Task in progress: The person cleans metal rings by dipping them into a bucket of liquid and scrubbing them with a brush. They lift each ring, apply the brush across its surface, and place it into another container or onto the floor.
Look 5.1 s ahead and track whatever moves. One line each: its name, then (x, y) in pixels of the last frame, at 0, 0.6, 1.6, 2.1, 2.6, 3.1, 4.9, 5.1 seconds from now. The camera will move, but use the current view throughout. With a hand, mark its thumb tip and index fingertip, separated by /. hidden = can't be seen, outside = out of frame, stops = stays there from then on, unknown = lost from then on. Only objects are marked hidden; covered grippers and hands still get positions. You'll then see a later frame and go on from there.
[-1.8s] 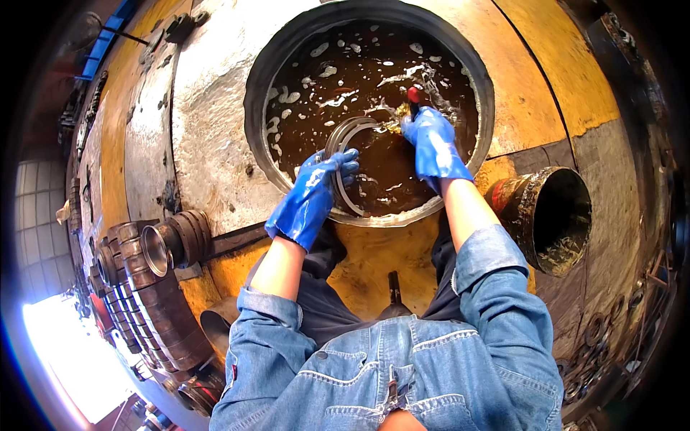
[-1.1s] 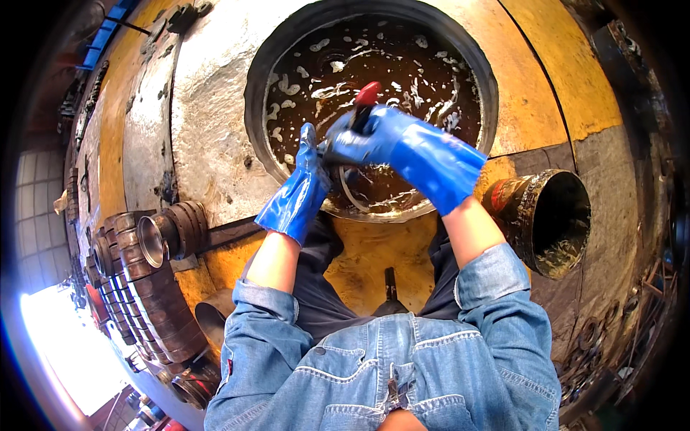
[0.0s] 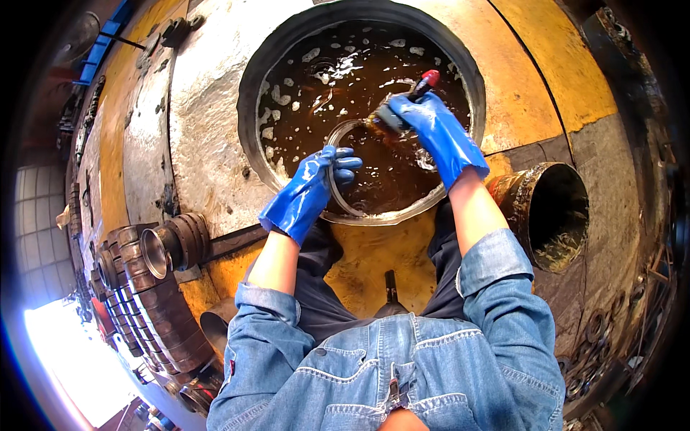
bunch of thin metal rings: (367, 167) (349, 171) (356, 168) (348, 168) (362, 163) (368, 145) (354, 164) (359, 148)
brush with red-tipped black handle: (403, 103) (348, 115) (386, 105) (350, 113) (411, 108) (431, 109) (399, 107) (423, 97)
left hand: (331, 147)/(349, 151) (326, 156)/(334, 148) (330, 157)/(337, 148) (332, 152)/(334, 141) (345, 146)/(349, 139) (351, 143)/(363, 143) (334, 152)/(342, 148) (343, 145)/(358, 140)
right hand: (390, 102)/(390, 115) (335, 126)/(333, 132) (368, 106)/(371, 113) (333, 119)/(328, 123) (400, 108)/(408, 113) (424, 112)/(434, 117) (387, 113)/(396, 119) (410, 98)/(416, 105)

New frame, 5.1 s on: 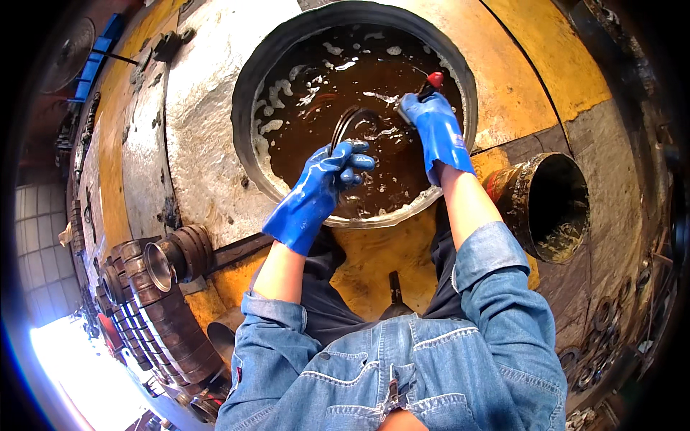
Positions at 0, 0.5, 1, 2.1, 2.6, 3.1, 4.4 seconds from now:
bunch of thin metal rings: (359, 151) (347, 171) (344, 168) (363, 151) (359, 168) (344, 163) (358, 164)
brush with red-tipped black handle: (420, 97) (369, 100) (369, 96) (435, 102) (407, 106) (369, 105) (433, 102)
left hand: (343, 149)/(358, 143) (319, 154)/(332, 155) (322, 155)/(327, 153) (348, 143)/(363, 144) (343, 153)/(355, 161) (330, 163)/(331, 164) (322, 139)/(349, 145)
right hand: (408, 99)/(414, 106) (353, 104)/(352, 114) (343, 107)/(347, 116) (420, 101)/(423, 112) (395, 105)/(402, 112) (348, 116)/(348, 127) (416, 103)/(419, 109)

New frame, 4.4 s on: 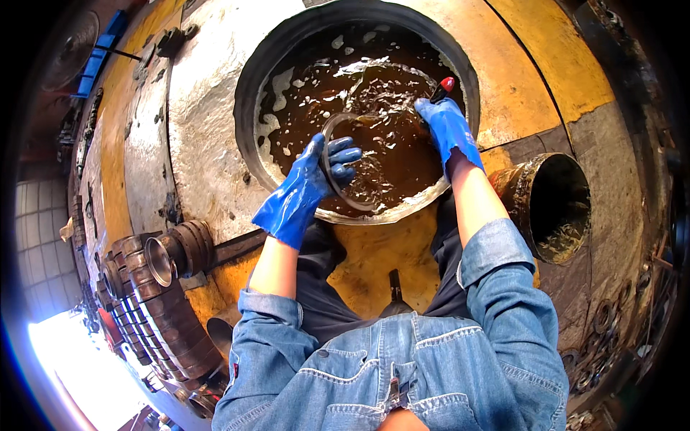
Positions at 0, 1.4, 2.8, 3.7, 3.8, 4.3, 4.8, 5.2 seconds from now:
bunch of thin metal rings: (359, 162) (328, 133) (347, 129) (386, 111) (394, 119) (346, 159) (354, 169) (352, 167)
brush with red-tipped black handle: (436, 100) (395, 102) (374, 130) (439, 81) (424, 88) (347, 160) (377, 111) (396, 104)
left hand: (324, 136)/(350, 143) (305, 127)/(312, 115) (320, 124)/(336, 112) (370, 104)/(370, 98) (372, 113)/(374, 109) (325, 153)/(328, 138) (331, 155)/(345, 153) (335, 157)/(342, 153)
right hand: (418, 101)/(422, 108) (378, 107)/(388, 105) (367, 134)/(375, 126) (427, 81)/(433, 87) (415, 98)/(415, 101) (345, 175)/(352, 171) (350, 125)/(346, 133) (376, 107)/(376, 120)

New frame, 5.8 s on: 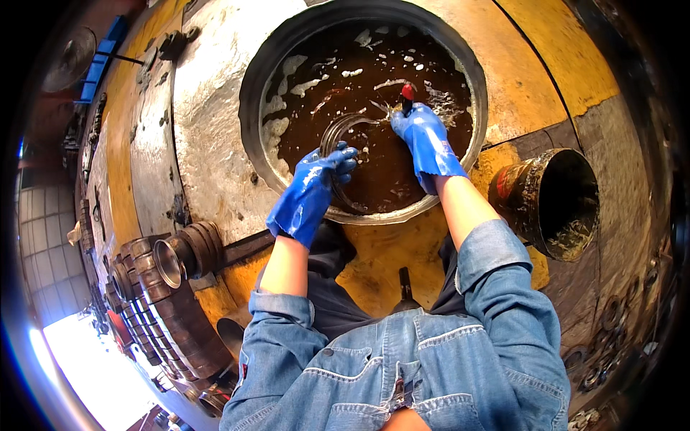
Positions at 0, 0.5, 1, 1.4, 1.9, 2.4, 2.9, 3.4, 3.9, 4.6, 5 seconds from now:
bunch of thin metal rings: (357, 164) (353, 167) (359, 165) (357, 176) (356, 171) (371, 154) (359, 163) (352, 163) (348, 167) (369, 138) (360, 166)
brush with red-tipped black handle: (404, 108) (352, 174) (390, 170) (362, 130) (358, 125) (424, 109) (424, 99) (393, 98) (355, 113) (430, 101) (386, 101)
left hand: (335, 149)/(344, 145) (328, 159)/(335, 146) (335, 148)/(347, 145) (346, 166)/(352, 146) (348, 163)/(348, 141) (360, 144)/(370, 141) (333, 146)/(348, 144) (333, 155)/(338, 149) (337, 157)/(337, 143) (360, 142)/(369, 134) (338, 155)/(346, 148)
right hand: (394, 112)/(403, 120) (338, 182)/(332, 174) (390, 183)/(397, 176) (346, 138)/(342, 140) (347, 128)/(348, 133) (414, 116)/(425, 121) (406, 101)/(410, 105) (371, 104)/(373, 109) (338, 125)/(335, 121) (420, 107)/(428, 111) (368, 104)/(362, 114)

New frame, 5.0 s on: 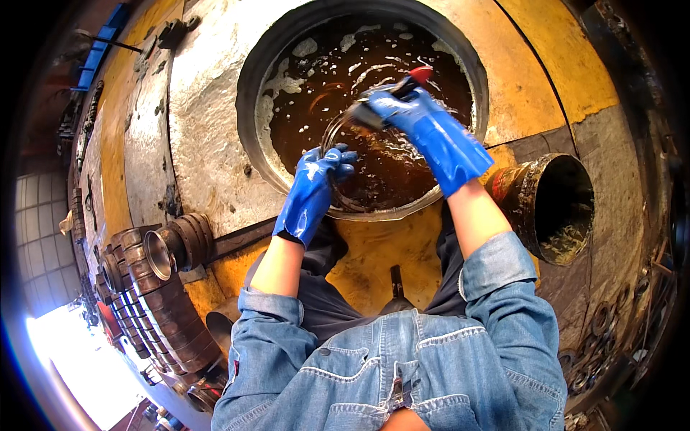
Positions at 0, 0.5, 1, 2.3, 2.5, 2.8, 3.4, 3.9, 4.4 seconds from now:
bunch of thin metal rings: (358, 162) (356, 163) (355, 166) (353, 164) (365, 161) (375, 138) (348, 164) (350, 162) (354, 149)
brush with red-tipped black handle: (388, 97) (385, 96) (358, 113) (355, 110) (400, 102) (425, 99) (351, 113) (354, 105) (405, 109)
left hand: (336, 149)/(345, 143) (341, 151)/(345, 143) (348, 150)/(348, 140) (320, 121)/(348, 128) (332, 132)/(351, 134) (350, 128)/(364, 129) (329, 142)/(337, 141) (338, 144)/(344, 138) (337, 140)/(344, 140)
right hand: (369, 99)/(363, 109) (357, 105)/(360, 113) (343, 115)/(344, 121) (341, 121)/(344, 124) (390, 103)/(394, 109) (416, 104)/(428, 110) (332, 118)/(332, 123) (340, 107)/(335, 113) (397, 110)/(408, 116)

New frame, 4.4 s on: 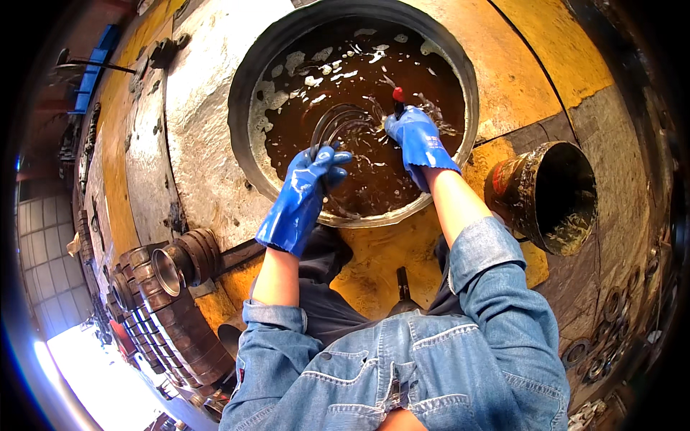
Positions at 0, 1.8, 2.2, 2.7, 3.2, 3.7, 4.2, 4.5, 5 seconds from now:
bunch of thin metal rings: (347, 156) (361, 132) (355, 167) (348, 166) (348, 166) (347, 172) (367, 154) (357, 147) (345, 170)
brush with red-tipped black handle: (397, 111) (442, 92) (418, 93) (382, 95) (399, 105) (342, 121) (416, 91) (440, 92) (351, 109)
left hand: (329, 149)/(337, 148) (351, 144)/(364, 139) (329, 155)/(341, 152) (327, 156)/(332, 152) (329, 157)/(333, 150) (330, 158)/(334, 146) (347, 146)/(364, 143) (346, 145)/(358, 139) (328, 156)/(336, 154)
right hand: (389, 112)/(400, 117) (434, 89)/(437, 101) (403, 95)/(400, 107) (359, 99)/(362, 110) (388, 107)/(393, 114) (330, 124)/(329, 132) (403, 94)/(408, 102) (429, 92)/(427, 101) (339, 114)/(342, 121)

